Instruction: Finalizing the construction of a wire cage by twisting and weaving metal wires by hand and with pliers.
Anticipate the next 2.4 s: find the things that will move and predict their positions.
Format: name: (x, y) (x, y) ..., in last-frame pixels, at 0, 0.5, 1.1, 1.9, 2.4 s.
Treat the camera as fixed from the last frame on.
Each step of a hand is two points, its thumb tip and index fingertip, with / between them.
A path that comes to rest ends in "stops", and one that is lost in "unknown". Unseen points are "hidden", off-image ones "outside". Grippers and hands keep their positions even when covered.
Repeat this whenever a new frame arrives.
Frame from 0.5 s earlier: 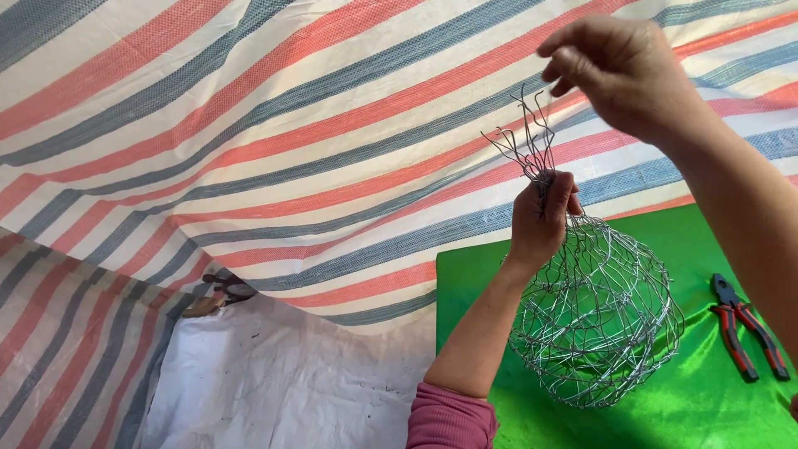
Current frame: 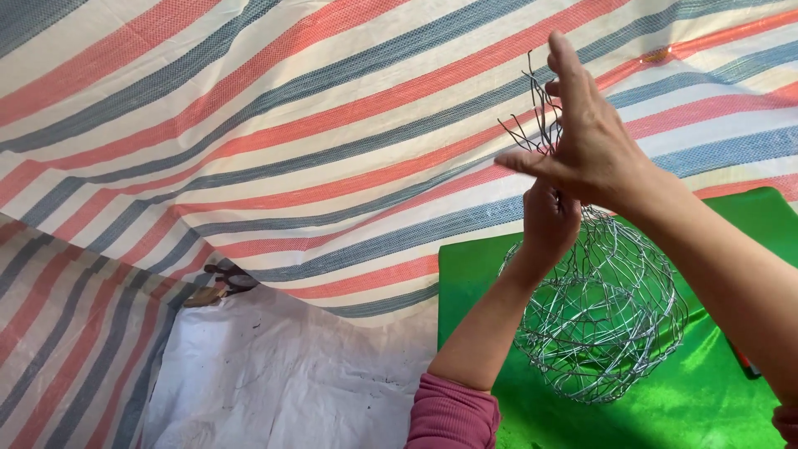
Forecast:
round silver wire cage: (594, 297) (590, 301) (581, 303) (581, 310) (589, 302)
left hand: (566, 184)/(569, 191) (574, 179)/(575, 179) (567, 185)/(566, 188) (478, 289)/(478, 276) (503, 301)/(491, 290)
right hand: (500, 169)/(560, 36) (518, 113)/(516, 111) (571, 165)/(596, 82) (665, 337)/(695, 300) (662, 328)/(678, 290)

